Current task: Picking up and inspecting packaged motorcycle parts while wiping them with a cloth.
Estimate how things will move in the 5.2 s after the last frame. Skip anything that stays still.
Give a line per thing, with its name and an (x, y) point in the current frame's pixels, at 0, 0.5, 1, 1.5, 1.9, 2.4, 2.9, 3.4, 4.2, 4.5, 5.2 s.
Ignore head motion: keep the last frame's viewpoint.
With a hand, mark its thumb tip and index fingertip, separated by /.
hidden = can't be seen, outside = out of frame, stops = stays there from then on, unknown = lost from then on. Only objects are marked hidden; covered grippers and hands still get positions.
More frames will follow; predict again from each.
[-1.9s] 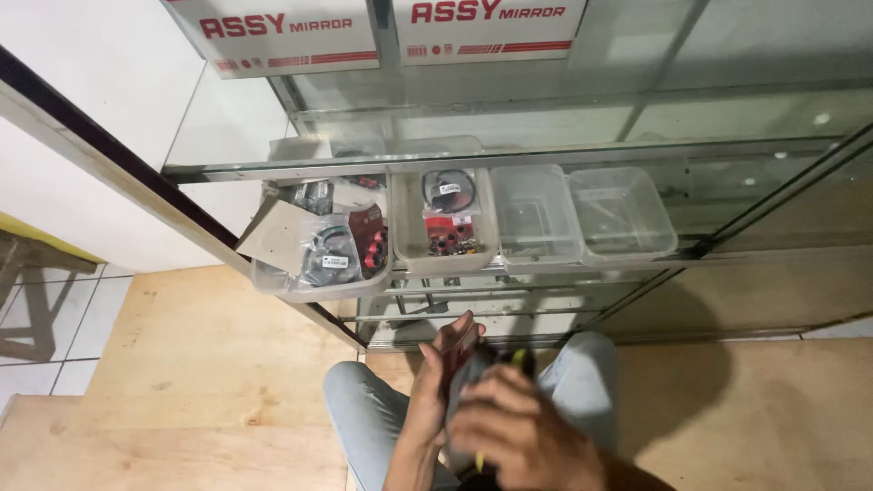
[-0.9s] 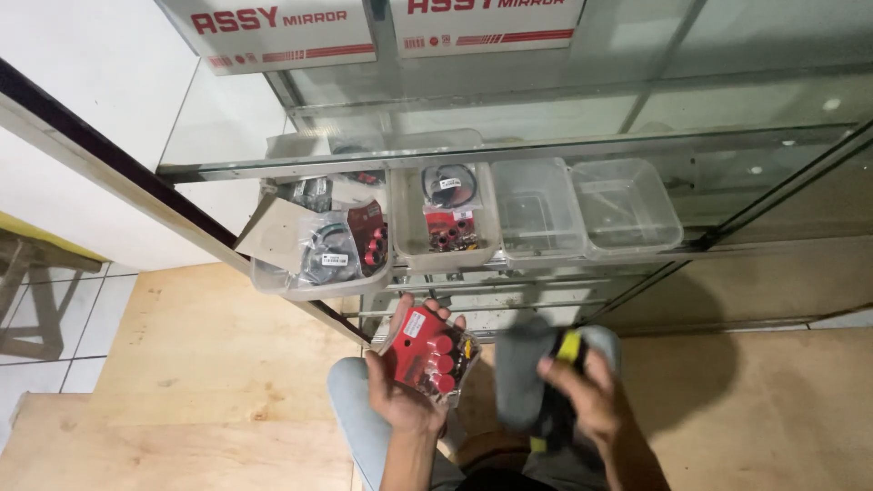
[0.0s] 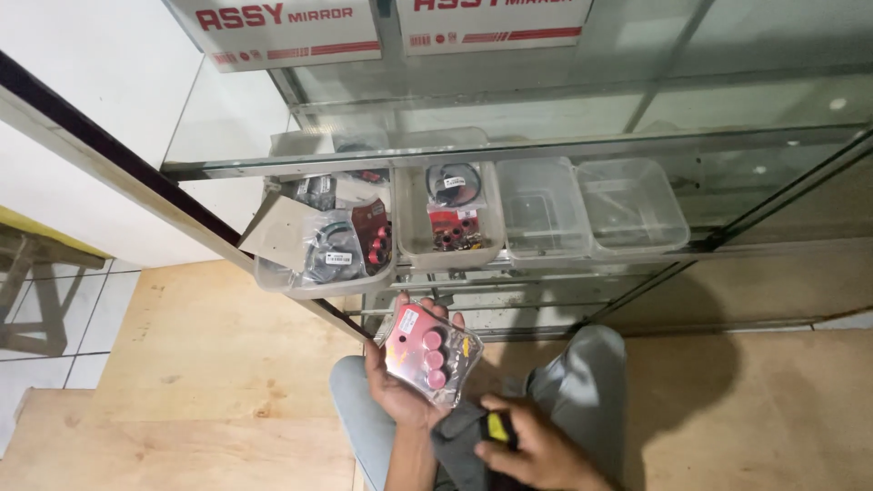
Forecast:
gray and yellow cloth: (471, 439) (477, 426) (516, 332) (517, 344) (514, 370) (540, 390) (500, 402) (542, 344) (449, 383) (472, 355) (452, 383)
red blister pack of solid red caps and bolts: (431, 355) (439, 344) (478, 375) (476, 377) (483, 383) (467, 370) (476, 344) (442, 348) (456, 346) (453, 369) (459, 345)
left hand: (369, 341)/(404, 295) (384, 323)/(426, 287) (465, 385)/(478, 339) (475, 410)/(490, 393) (483, 422)/(491, 398) (472, 398)/(454, 318) (473, 390)/(454, 309) (375, 354)/(414, 301) (389, 357)/(455, 312) (400, 357)/(467, 318) (402, 352)/(457, 328)
right hand: (485, 456)/(488, 403) (494, 443)/(497, 391) (520, 354)/(504, 348) (521, 372)/(498, 354) (525, 369)/(508, 347) (550, 426)/(519, 344) (493, 416)/(492, 369) (535, 352)/(563, 307) (454, 410)/(433, 384) (483, 373)/(460, 350) (473, 405)/(447, 372)

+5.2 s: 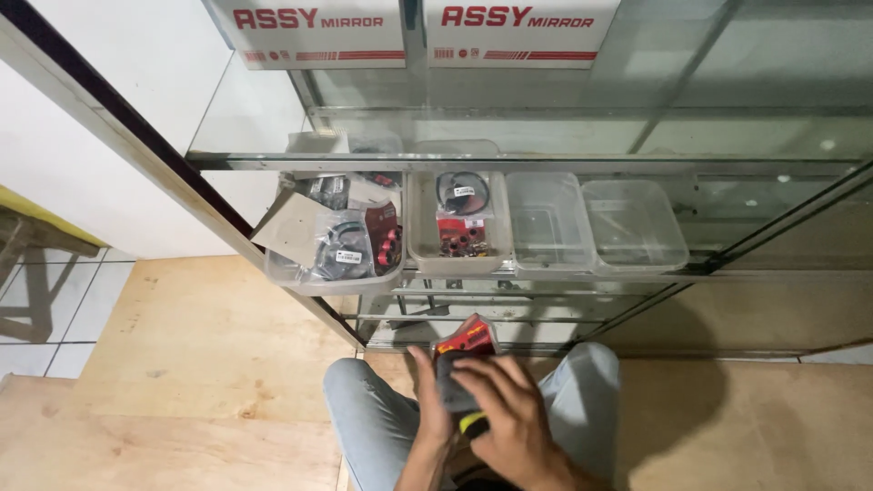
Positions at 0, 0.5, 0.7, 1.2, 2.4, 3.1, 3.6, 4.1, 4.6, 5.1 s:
gray and yellow cloth: (461, 385) (544, 400) (500, 401) (496, 436) (456, 422) (447, 393) (487, 358) (482, 446) (484, 448) (475, 454)
red blister pack of solid red caps and bolts: (467, 349) (458, 366) (462, 355) (436, 363) (431, 357) (433, 378) (453, 401) (426, 363) (415, 363) (407, 360)
left hand: (410, 352)/(465, 333) (440, 343)/(441, 322) (462, 346)/(426, 315) (372, 348)/(419, 292) (368, 343)/(434, 293) (397, 363)/(469, 326) (416, 360)/(457, 346) (369, 358)/(399, 303) (356, 361)/(378, 309) (352, 360)/(368, 310)
right hand: (480, 408)/(457, 373) (551, 418)/(533, 392) (509, 422)/(502, 381) (509, 465)/(499, 413) (460, 434)/(446, 376) (434, 456)/(417, 444) (491, 372)/(475, 341) (498, 459)/(476, 423) (507, 470)/(505, 415) (497, 479)/(491, 421)

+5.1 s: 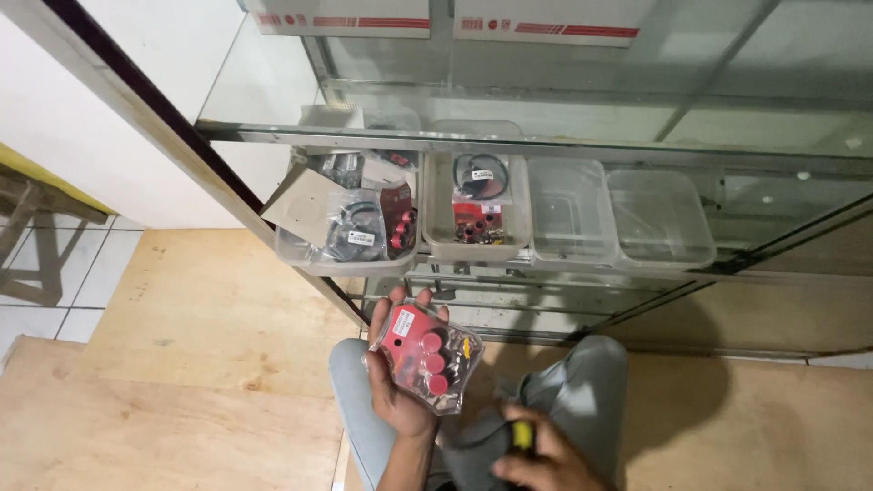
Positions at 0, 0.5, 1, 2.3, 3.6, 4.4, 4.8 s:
gray and yellow cloth: (484, 447) (484, 434) (479, 436) (613, 394) (539, 370) (500, 430) (498, 420)
red blister pack of solid red caps and bolts: (428, 357) (424, 364) (436, 372) (487, 215) (506, 210) stops
red blister pack of hollow red caps and bolts: (398, 218) (398, 218) (398, 218) (398, 218) (457, 342) (452, 335) (451, 335)
left hand: (368, 350)/(386, 300) (375, 360)/(397, 303) (390, 347)/(419, 303) (490, 216)/(474, 214) (465, 358)/(462, 305) (447, 347)/(457, 328) (446, 348)/(454, 329)
right hand: (506, 475)/(501, 416) (496, 450)/(517, 405) (488, 461)/(498, 403) (625, 417)/(596, 360) (540, 361)/(542, 345) (509, 439)/(517, 395) (494, 424)/(493, 396)

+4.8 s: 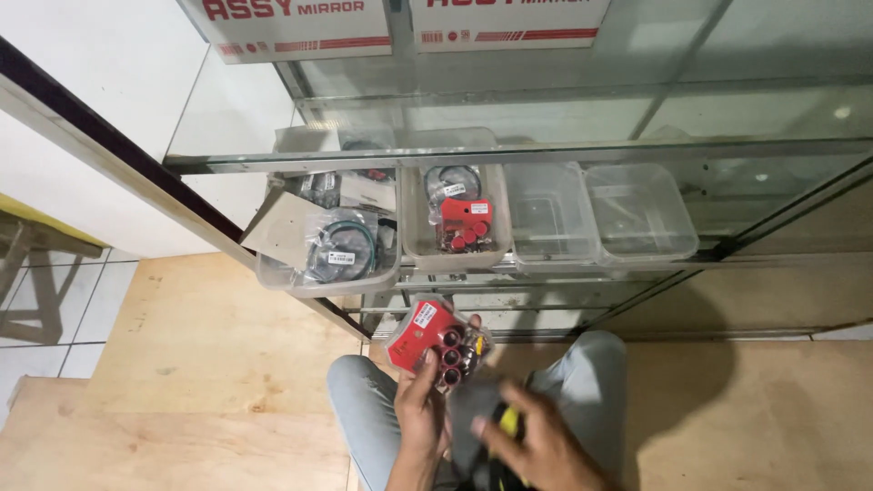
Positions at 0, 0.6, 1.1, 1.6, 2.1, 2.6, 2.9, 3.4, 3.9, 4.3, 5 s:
gray and yellow cloth: (484, 426) (479, 433) (463, 430) (473, 406) (473, 403) (478, 397) (515, 341) (523, 348) (525, 357) (532, 361) (519, 366)
red blister pack of hollow red caps and bolts: (436, 342) (436, 342) (430, 346) (459, 346) (477, 355) (478, 359) (474, 376) (485, 379) (476, 386) (468, 386) (437, 344)
left hand: (429, 357)/(437, 337) (423, 354)/(439, 334) (396, 348)/(417, 302) (407, 338)/(457, 302) (431, 340)/(482, 318) (425, 343)/(485, 321) (426, 344)/(488, 323) (455, 352)/(500, 330) (462, 392)/(495, 354) (469, 384)/(478, 370) (414, 344)/(441, 315)
right hand: (480, 429)/(478, 401) (484, 445)/(499, 392) (466, 466)/(460, 455) (462, 458)/(454, 448) (456, 472)/(454, 467) (468, 466)/(451, 452) (501, 372)/(493, 363) (530, 377)/(508, 368) (534, 399)/(510, 378) (545, 369)/(524, 332) (522, 370)/(519, 348)

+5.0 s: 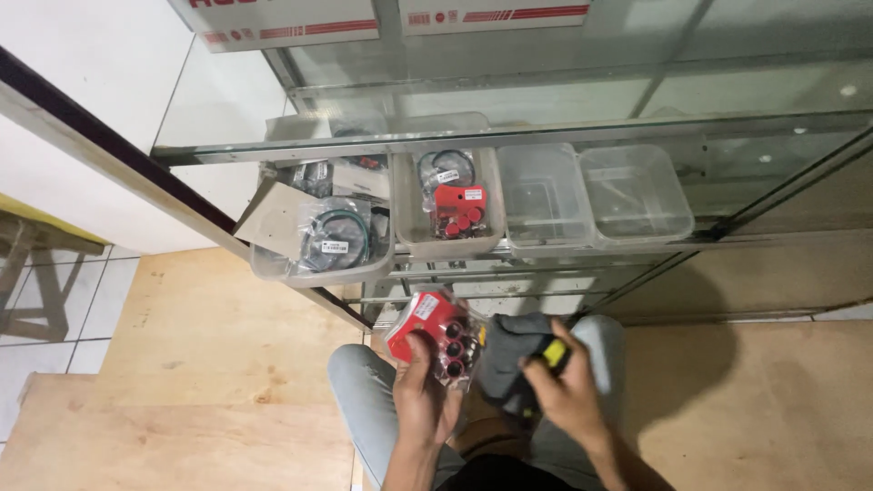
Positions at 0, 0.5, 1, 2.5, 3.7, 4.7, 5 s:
gray and yellow cloth: (518, 359) (534, 364) (513, 403) (545, 346) (533, 342) (529, 351) (475, 414)
red blister pack of hollow red caps and bolts: (436, 337) (443, 341) (448, 339) (466, 354) (507, 404) (452, 337) (449, 334)
left hand: (412, 338)/(439, 309) (416, 342)/(444, 304) (449, 360)/(441, 323) (444, 367)/(443, 325) (492, 409)/(504, 378) (439, 359)/(427, 323) (434, 363)/(423, 316)
right hand: (521, 363)/(518, 341) (548, 371)/(555, 331) (512, 383)/(498, 341) (547, 331)/(550, 287) (536, 344)/(517, 304) (533, 344)/(541, 302) (473, 417)/(463, 376)

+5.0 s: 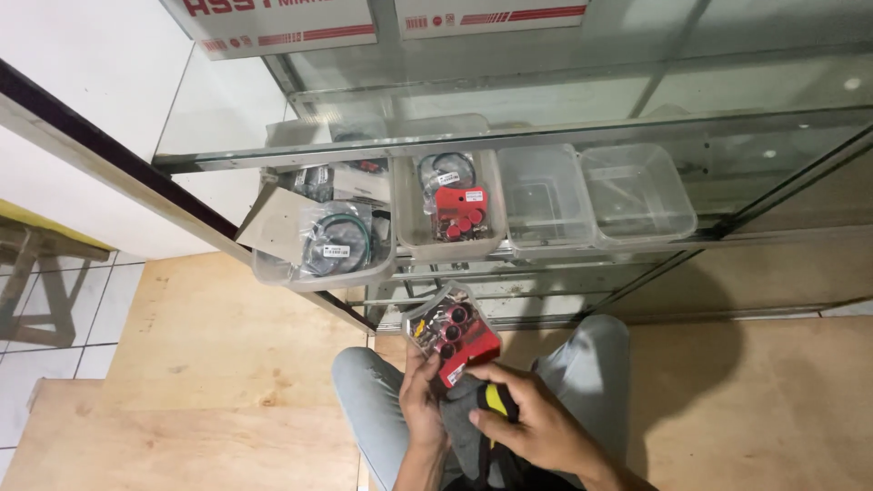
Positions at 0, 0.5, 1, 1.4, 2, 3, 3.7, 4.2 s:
gray and yellow cloth: (477, 416) (498, 387) (503, 377) (553, 413) (552, 404) (511, 380) (526, 354) (500, 413)
left hand: (436, 365)/(425, 318) (438, 353)/(448, 322) (440, 362)/(448, 352) (416, 358)/(420, 325) (426, 354)/(431, 330) (442, 354)/(441, 323) (452, 357)/(449, 324) (433, 354)/(440, 328)
right hand: (475, 420)/(465, 378) (497, 384)/(506, 346) (499, 371)/(510, 341) (558, 415)/(537, 368) (557, 405)/(539, 358) (506, 381)/(506, 338) (525, 354)/(531, 308) (503, 421)/(489, 375)

